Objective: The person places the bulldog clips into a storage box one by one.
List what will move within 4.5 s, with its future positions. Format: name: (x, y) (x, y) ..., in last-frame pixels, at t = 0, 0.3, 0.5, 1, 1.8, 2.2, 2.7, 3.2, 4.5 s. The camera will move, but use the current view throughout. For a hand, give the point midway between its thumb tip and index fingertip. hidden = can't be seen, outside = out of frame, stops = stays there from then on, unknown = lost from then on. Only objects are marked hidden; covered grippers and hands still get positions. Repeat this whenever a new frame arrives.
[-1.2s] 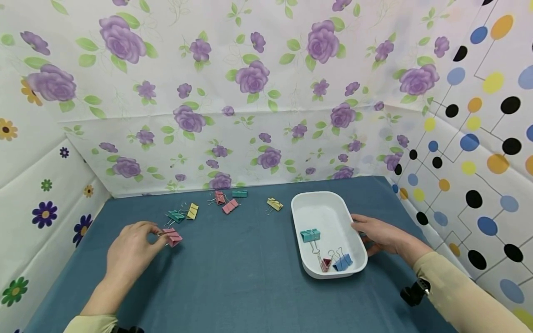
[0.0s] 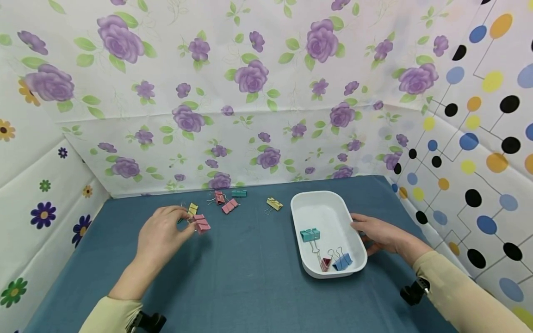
pink bulldog clip: (201, 223) (207, 221) (214, 219) (226, 215) (248, 210) (263, 208) (276, 211) (286, 213) (313, 219)
left hand: (190, 222) (197, 220) (204, 219) (217, 214) (238, 209) (253, 207) (266, 209) (274, 209) (301, 212)

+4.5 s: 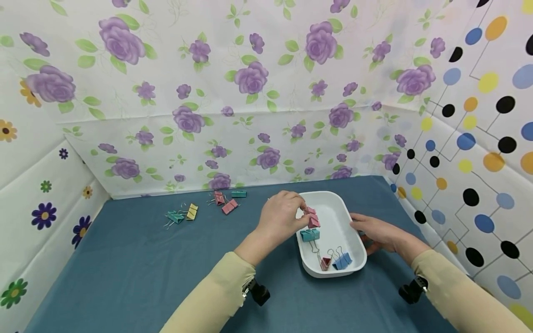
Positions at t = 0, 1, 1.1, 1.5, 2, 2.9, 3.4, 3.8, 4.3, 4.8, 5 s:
pink bulldog clip: (312, 218) (322, 227) (322, 227) (322, 235) (328, 223) stops
left hand: (301, 211) (312, 219) (313, 220) (318, 217) (315, 214) (313, 211) (304, 206) (292, 201) (277, 197) (258, 193) (249, 193)

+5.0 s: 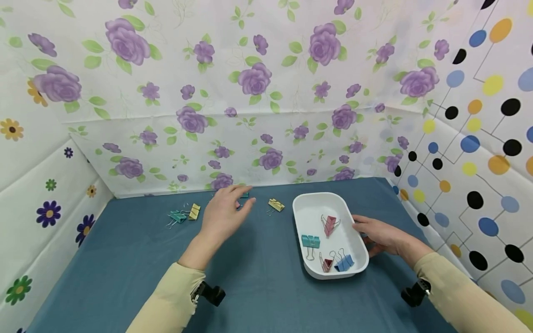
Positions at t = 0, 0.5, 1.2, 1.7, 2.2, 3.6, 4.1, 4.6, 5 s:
left hand: (252, 193) (236, 193) (210, 189) (192, 188) (177, 193) (167, 214) (167, 216) (164, 217) (163, 217)

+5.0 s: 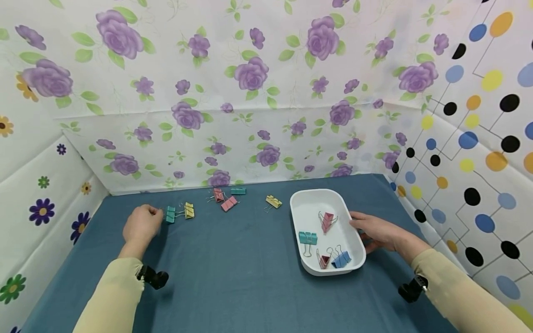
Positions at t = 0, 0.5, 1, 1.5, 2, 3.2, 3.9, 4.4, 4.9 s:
teal bulldog clip: (170, 215) (164, 213) (159, 212) (164, 206) (176, 198) (195, 183) (210, 183) (219, 185) (229, 187)
yellow bulldog clip: (189, 211) (183, 211) (178, 212) (180, 212) (188, 213) stops
left hand: (159, 215) (155, 214) (151, 213) (154, 206) (166, 197) (183, 183) (198, 183) (208, 185) (219, 187)

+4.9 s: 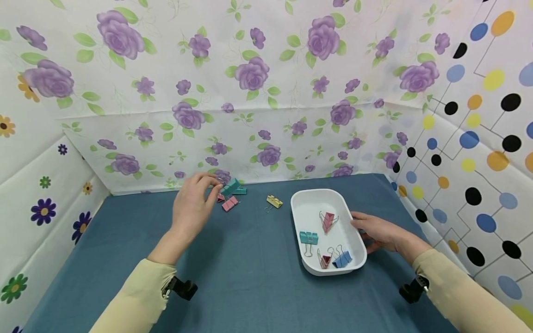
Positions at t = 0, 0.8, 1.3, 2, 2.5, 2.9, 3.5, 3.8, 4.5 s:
teal bulldog clip: (230, 187) (246, 194) (259, 200) (280, 204) (292, 207) (298, 209) (304, 211) (305, 213) (307, 221)
left hand: (219, 187) (236, 192) (249, 198) (269, 202) (281, 204) (287, 204) (294, 207) (295, 208) (301, 210)

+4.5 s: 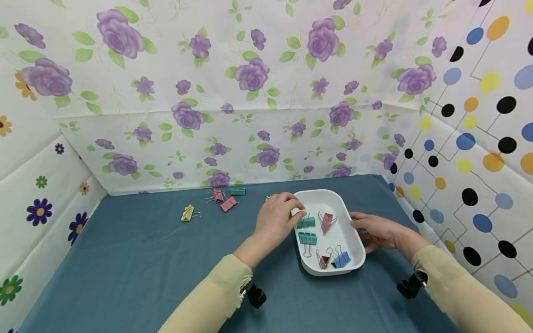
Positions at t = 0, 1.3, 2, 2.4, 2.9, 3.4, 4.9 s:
left hand: (300, 211) (290, 199) (261, 195) (246, 196) (236, 197) (218, 199) (187, 204)

